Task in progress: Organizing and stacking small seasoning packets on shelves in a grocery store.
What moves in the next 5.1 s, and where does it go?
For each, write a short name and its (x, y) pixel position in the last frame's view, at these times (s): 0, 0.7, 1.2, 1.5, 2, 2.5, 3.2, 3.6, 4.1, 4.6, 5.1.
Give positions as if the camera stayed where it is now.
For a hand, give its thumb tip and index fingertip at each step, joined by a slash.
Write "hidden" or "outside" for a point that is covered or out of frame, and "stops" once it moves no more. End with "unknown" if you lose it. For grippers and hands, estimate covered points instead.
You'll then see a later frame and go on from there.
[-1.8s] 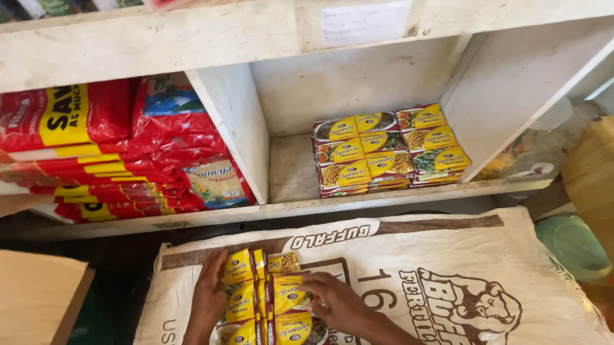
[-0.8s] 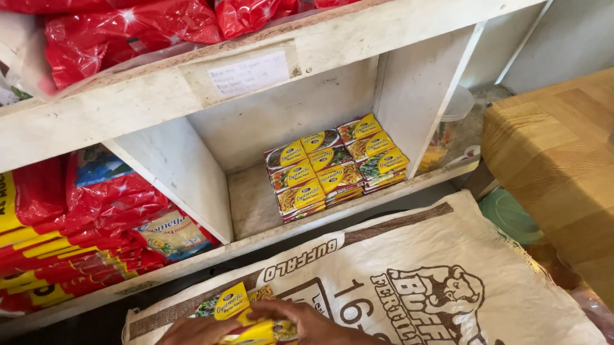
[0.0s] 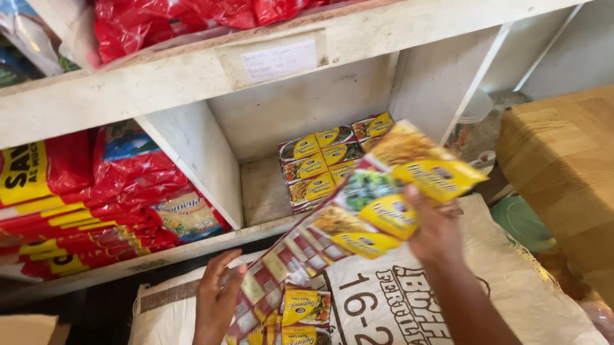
strip of yellow oyster sauce sachets: (355, 218) (500, 268) (421, 275) (417, 273) (417, 299) (382, 298) (332, 298) (328, 296) (354, 287) (436, 278) (461, 278)
left hand: (243, 268)/(240, 252) (288, 281)/(286, 268) (387, 301)/(365, 270) (410, 298)/(382, 247) (382, 313)/(379, 301) unknown
right hand: (411, 190)/(422, 170) (535, 272)/(525, 259) (440, 297)/(431, 287) (460, 316)/(447, 303) (479, 333)/(469, 316) (469, 322)/(460, 310) outside/(363, 332) outside (349, 326)/(348, 301) (446, 302)/(460, 273) (478, 291)/(481, 279)

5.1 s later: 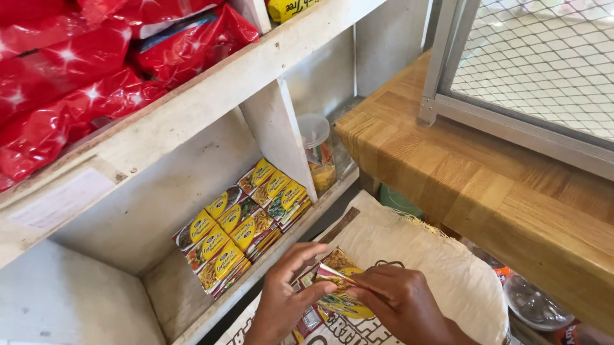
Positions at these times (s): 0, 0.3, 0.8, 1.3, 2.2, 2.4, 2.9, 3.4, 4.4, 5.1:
strip of yellow oyster sauce sachets: (338, 286) (351, 269) (314, 190) (384, 198) (367, 282) (364, 283) (357, 274) (358, 308) (272, 271) (288, 260)
left hand: (331, 276)/(322, 255) (330, 233)/(327, 229) (227, 205)/(245, 214) (280, 237)/(338, 245) (305, 248)/(346, 243) (312, 258)/(340, 250) (353, 277)/(352, 272) (351, 319)/(353, 303) (246, 260)/(237, 239) (252, 256)/(223, 221)
right hand: (353, 291)/(352, 278) (369, 241)/(361, 220) (323, 146)/(318, 131) (413, 157)/(397, 149) (384, 254)/(377, 249) (371, 254)/(369, 246) (369, 255)/(382, 238) (380, 262)/(359, 268) (385, 237)/(348, 205) (294, 223)/(290, 206)

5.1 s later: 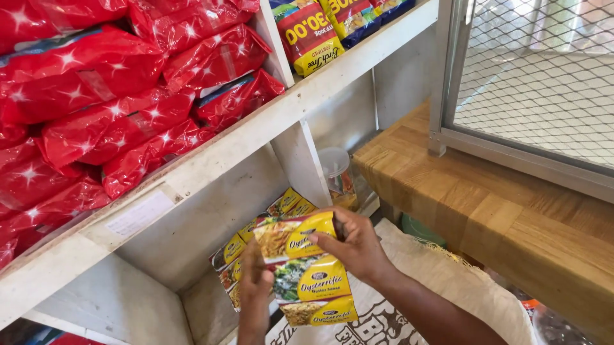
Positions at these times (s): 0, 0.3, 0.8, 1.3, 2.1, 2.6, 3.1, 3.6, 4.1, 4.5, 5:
strip of yellow oyster sauce sachets: (307, 271) (316, 271) (307, 279) (274, 320) (214, 307) (218, 310) (214, 307) (212, 309) (206, 311) (199, 304) (199, 304)
left hand: (277, 267)/(253, 238) (300, 276)/(288, 251) (295, 286)/(285, 266) (265, 327)/(257, 310) (200, 304)/(193, 294) (206, 309)/(182, 296) (212, 314)/(184, 297) (211, 314)/(188, 299) (222, 311)/(205, 294) (231, 298)/(219, 284) (228, 295)/(216, 282)
right hand: (311, 238)/(308, 224) (312, 222)/(312, 211) (319, 267)/(315, 261) (291, 303)/(288, 295) (224, 300)/(226, 286) (229, 299)/(236, 289) (223, 309)/(231, 289) (214, 280)/(230, 278) (228, 267)/(223, 248) (235, 286)/(234, 264) (234, 284)/(231, 262)

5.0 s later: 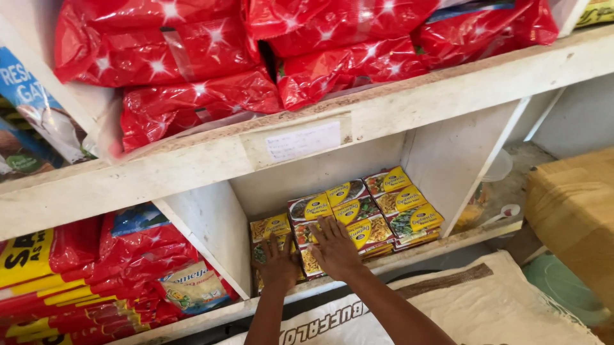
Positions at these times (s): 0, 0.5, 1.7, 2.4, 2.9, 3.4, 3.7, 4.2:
strip of yellow oyster sauce sachets: hidden hidden outside outside outside (492, 262) (575, 260) (562, 228)
left hand: (296, 251)/(288, 233) (290, 290)/(279, 267) outside outside outside (351, 324)/(351, 304) (414, 271)/(408, 232) (465, 229)/(460, 217)
right hand: (310, 245)/(312, 222) (323, 240)/(323, 217) outside outside (526, 292)/(518, 291) outside outside outside

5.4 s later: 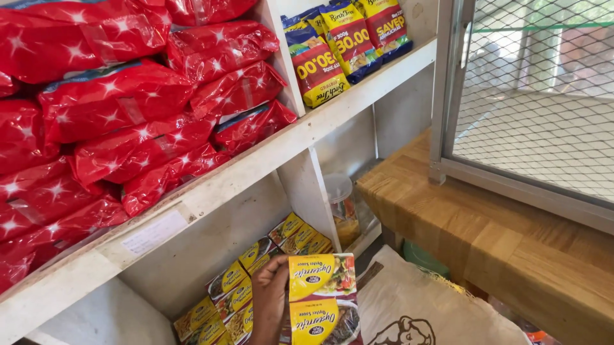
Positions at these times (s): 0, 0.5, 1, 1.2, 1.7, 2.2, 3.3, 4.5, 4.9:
strip of yellow oyster sauce sachets: (321, 302) (318, 323) (317, 331) (317, 323) (321, 304) (330, 265) (348, 262) (356, 328) (354, 326)
left hand: (290, 261)/(299, 261) (288, 296)/(298, 293) (291, 306)/(303, 300) (295, 306)/(301, 295) (288, 261)/(293, 267) (232, 263)/(259, 257) (335, 302)/(327, 294) (336, 316)/(328, 313) (334, 321)/(325, 317)
right hand: (352, 327)/(347, 315) (333, 320)/(334, 287) (335, 315)/(337, 308) (331, 311)/(337, 307) (345, 327)/(329, 295) (338, 220)/(337, 218) (350, 206)/(343, 210) (372, 309)/(378, 324) (363, 323)/(353, 281)

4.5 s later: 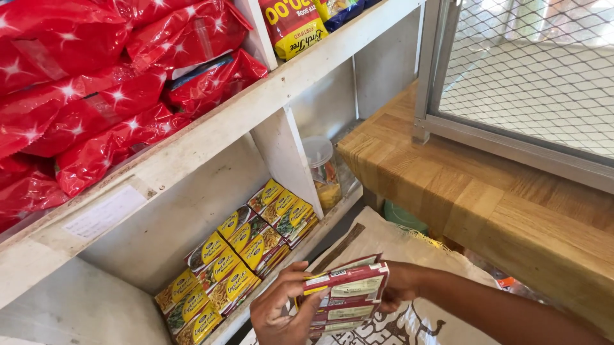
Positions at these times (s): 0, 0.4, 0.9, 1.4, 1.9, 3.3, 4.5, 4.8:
strip of yellow oyster sauce sachets: (343, 297) (342, 300) (339, 306) (336, 279) (336, 255) (334, 310) (343, 303) (340, 301)
left hand: (323, 289)/(315, 287) (321, 294)/(312, 292) (327, 292)/(320, 289) (309, 321)/(298, 255) (328, 287)/(349, 282) (329, 313)/(327, 293) (340, 322)/(315, 285) (326, 312)/(309, 278)
right hand: (359, 276)/(365, 290) (351, 297)/(340, 255) (344, 300)/(346, 284) (329, 214)/(325, 210) (309, 168)/(304, 163) (369, 324)/(368, 274) (334, 272)/(342, 269) (332, 274)/(336, 270)

